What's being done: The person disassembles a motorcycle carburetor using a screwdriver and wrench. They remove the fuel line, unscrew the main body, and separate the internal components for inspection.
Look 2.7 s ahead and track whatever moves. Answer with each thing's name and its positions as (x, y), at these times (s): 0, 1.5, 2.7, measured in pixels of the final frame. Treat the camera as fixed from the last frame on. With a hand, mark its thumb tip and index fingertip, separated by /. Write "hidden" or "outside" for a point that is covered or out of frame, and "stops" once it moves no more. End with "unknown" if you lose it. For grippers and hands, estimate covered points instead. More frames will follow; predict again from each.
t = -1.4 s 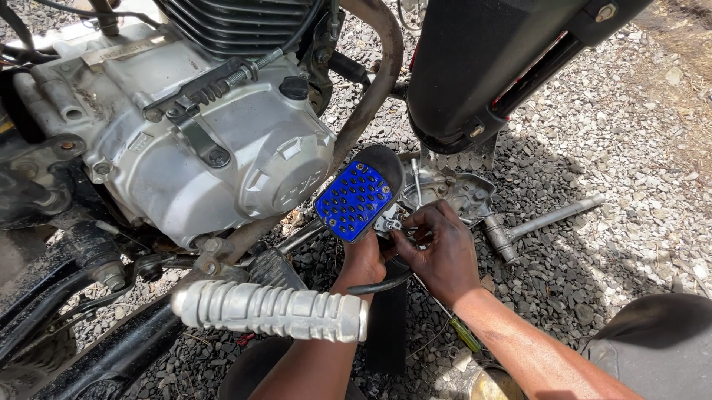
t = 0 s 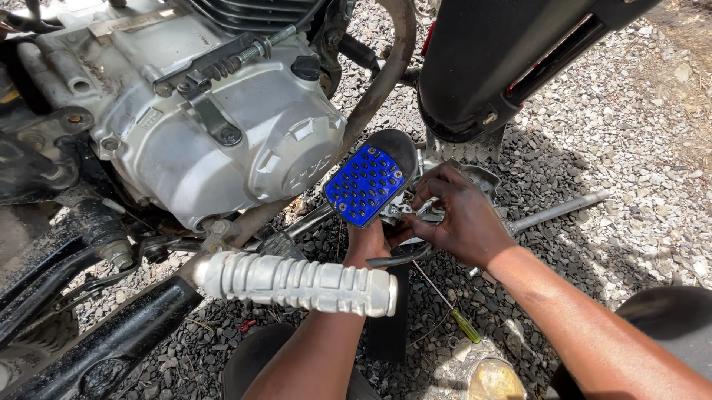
silver metal carburetor body: (395, 210) (395, 207) (375, 205)
small white carburetor float: hidden (436, 198) (411, 201)
left hand: (345, 228)/(363, 237) (364, 202)/(359, 213) (411, 227)/(416, 217)
right hand: (404, 216)/(418, 208) (451, 220)/(460, 208) (424, 226)/(435, 213)

